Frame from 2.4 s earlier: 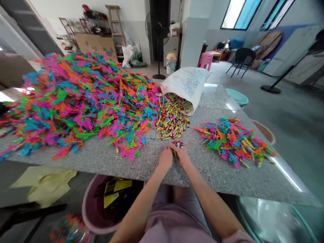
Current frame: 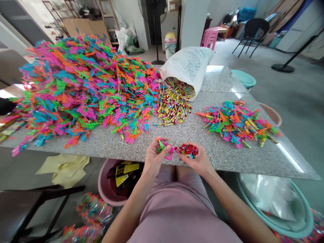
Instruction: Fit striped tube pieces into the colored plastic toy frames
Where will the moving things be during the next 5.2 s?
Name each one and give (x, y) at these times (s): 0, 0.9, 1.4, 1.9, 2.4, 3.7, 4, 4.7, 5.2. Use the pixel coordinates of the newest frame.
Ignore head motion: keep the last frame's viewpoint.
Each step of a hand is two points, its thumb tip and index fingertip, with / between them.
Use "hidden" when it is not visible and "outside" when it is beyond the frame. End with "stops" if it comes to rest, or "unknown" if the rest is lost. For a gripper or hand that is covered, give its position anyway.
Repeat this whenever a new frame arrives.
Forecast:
bunch of striped tubes: (189, 151) (213, 140) (171, 141) (171, 147) (181, 146) (207, 138) (192, 144) (178, 148) (180, 154)
pink toy frame with green piece: (167, 149) (203, 134) (207, 135) (207, 135) (207, 135) hidden hidden hidden hidden
pink toy frame with blue piece: hidden (144, 128) (156, 143) (158, 147) (163, 150) (202, 133) (202, 133) hidden hidden
pink toy frame with orange piece: hidden hidden hidden hidden hidden (129, 140) (129, 144) (161, 152) (160, 153)
left hand: (171, 147)/(167, 141) (158, 132)/(151, 128) (155, 148)/(155, 145) (160, 148)/(155, 145) (164, 148)/(163, 148) (138, 143)/(135, 139) (136, 145)/(130, 143) (156, 142)/(165, 144) (161, 146)/(162, 144)
right hand: (179, 155)/(181, 150) (206, 142)/(207, 137) (168, 145)/(167, 140) (165, 151)/(167, 150) (174, 148)/(175, 145) (203, 139)/(205, 136) (186, 145)/(188, 141) (168, 152)/(171, 149) (171, 155)/(172, 153)

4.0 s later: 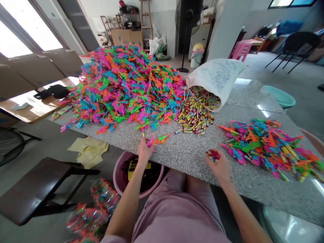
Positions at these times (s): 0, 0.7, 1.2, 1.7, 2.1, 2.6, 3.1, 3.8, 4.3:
bunch of striped tubes: (214, 155) (200, 157) (202, 163) (198, 164) (206, 164) (200, 154) (196, 155) (208, 164) (205, 164)
pink toy frame with orange piece: (150, 142) (182, 157) (182, 157) (183, 158) (192, 158) hidden hidden hidden hidden
orange toy frame with green piece: (161, 140) (161, 140) (161, 140) (161, 140) (161, 140) (165, 145) (182, 151) (190, 158) (188, 158)
left hand: (156, 144)/(151, 141) (180, 145)/(187, 150) (185, 150)/(184, 149) (185, 149)/(182, 155) (185, 146)/(185, 147) (167, 149)/(163, 144) (185, 149)/(183, 147) (195, 160)/(192, 160) (195, 160)/(192, 160)
right hand: (207, 156)/(210, 152) (190, 158)/(193, 156) (193, 162)/(194, 160) (196, 165)/(192, 159) (207, 164)/(205, 159) (192, 156)/(196, 152) (187, 157)/(191, 154) (198, 166)/(201, 164) (198, 165)/(201, 164)

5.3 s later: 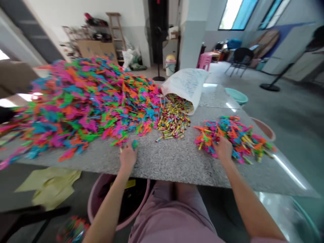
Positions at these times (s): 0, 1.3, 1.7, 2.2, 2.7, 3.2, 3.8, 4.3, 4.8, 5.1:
bunch of striped tubes: hidden (184, 169) (180, 170) (203, 150) (171, 160) (171, 167) (131, 151) (138, 151) (158, 158) (162, 161)
blue toy frame with green piece: (133, 144) (169, 162) (168, 161) hidden hidden hidden hidden hidden hidden hidden
green toy frame with orange piece: hidden (124, 142) (124, 142) (120, 141) (152, 162) (135, 148) (117, 163) (116, 161) (122, 166) (130, 165)
left hand: (137, 148)/(134, 144) (173, 165)/(172, 165) (175, 163)/(173, 165) (126, 142)/(124, 141) (148, 158)/(147, 156) (133, 146)/(132, 143) (117, 162)/(116, 160) (118, 160)/(119, 161) (138, 160)/(137, 161) (145, 162)/(143, 163)
right hand: (214, 141)/(216, 140) (182, 170)/(179, 163) (182, 168)/(177, 162) (199, 149)/(200, 143) (165, 164)/(165, 161) (165, 170)/(165, 168) (135, 154)/(132, 154) (137, 154)/(138, 152) (149, 161)/(148, 158) (154, 163)/(152, 161)

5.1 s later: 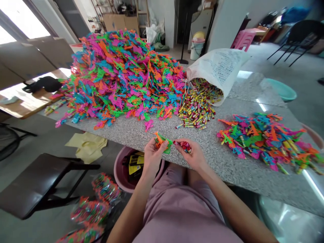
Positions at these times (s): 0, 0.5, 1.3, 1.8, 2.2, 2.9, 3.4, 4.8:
bunch of striped tubes: (185, 146) (191, 149) (209, 143) (185, 146) (197, 150) (207, 153) (227, 149) (203, 151)
green toy frame with orange piece: (164, 142) (178, 143) hidden hidden hidden hidden hidden hidden
all-pink toy frame: (149, 125) (149, 125) (158, 129) (178, 147) (183, 148) (189, 152) (212, 141) hidden
left hand: (168, 143)/(166, 144) (179, 143)/(175, 143) (154, 132)/(154, 130) (175, 149)/(174, 143) (184, 148)/(178, 142) (191, 148)/(188, 150) (190, 133)/(184, 128) (186, 145)/(186, 145)
right hand: (176, 146)/(174, 143) (184, 149)/(182, 148) (202, 144)/(201, 141) (184, 147)/(184, 146) (190, 149)/(189, 150) (199, 152)/(198, 150) (226, 147)/(223, 142) (195, 146)/(192, 145)

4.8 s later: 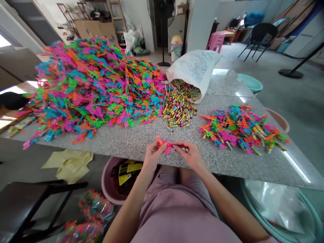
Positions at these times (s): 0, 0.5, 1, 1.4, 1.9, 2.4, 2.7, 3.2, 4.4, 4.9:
bunch of striped tubes: (184, 148) (191, 150) (191, 149) (190, 146) (188, 143) (189, 149) (190, 152) (207, 141) (191, 151) (192, 151)
pink toy frame with orange piece: (165, 145) (172, 147) (174, 146) (225, 136) hidden hidden hidden hidden hidden hidden
green toy frame with orange piece: hidden hidden hidden (141, 116) (158, 137) (170, 146) (173, 146) hidden hidden hidden
pink toy frame with green piece: hidden hidden hidden hidden (150, 125) (150, 125) (150, 125) (148, 128) (173, 152) (175, 149)
left hand: (167, 145)/(168, 145) (173, 146)/(173, 145) (177, 145)/(176, 144) (153, 120)/(147, 115) (158, 136)/(157, 136) (173, 146)/(169, 145) (178, 144)/(175, 143) (149, 130)/(149, 127) (175, 148)/(170, 147) (177, 146)/(171, 146)
right hand: (176, 146)/(173, 144) (183, 147)/(181, 144) (183, 147)/(180, 147) (225, 134)/(229, 128) (184, 142)/(181, 138) (181, 147)/(178, 142) (185, 148)/(181, 143) (200, 137)/(198, 134) (184, 149)/(179, 146) (184, 150)/(180, 147)

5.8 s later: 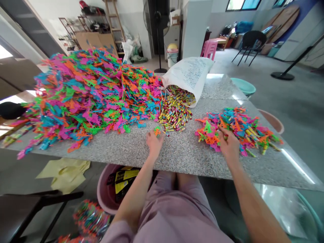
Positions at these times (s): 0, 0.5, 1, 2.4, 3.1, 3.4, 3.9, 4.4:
green toy frame with orange piece: (157, 132) (160, 151) (158, 156) hidden hidden hidden hidden hidden
small handful of striped tubes: hidden hidden hidden hidden (173, 140) (173, 144) (162, 149) hidden
left hand: (166, 136)/(158, 132) (160, 152)/(159, 147) (162, 152)/(161, 151) (175, 133)/(167, 122) (163, 134)/(160, 128) (168, 147)/(167, 142) (163, 150)/(165, 147) (173, 152)/(180, 148)
right hand: (217, 135)/(215, 129) (171, 145)/(169, 147) (172, 153)/(169, 146) (187, 119)/(187, 115) (175, 127)/(178, 124) (185, 140)/(181, 135) (182, 145)/(178, 145) (197, 126)/(193, 127)

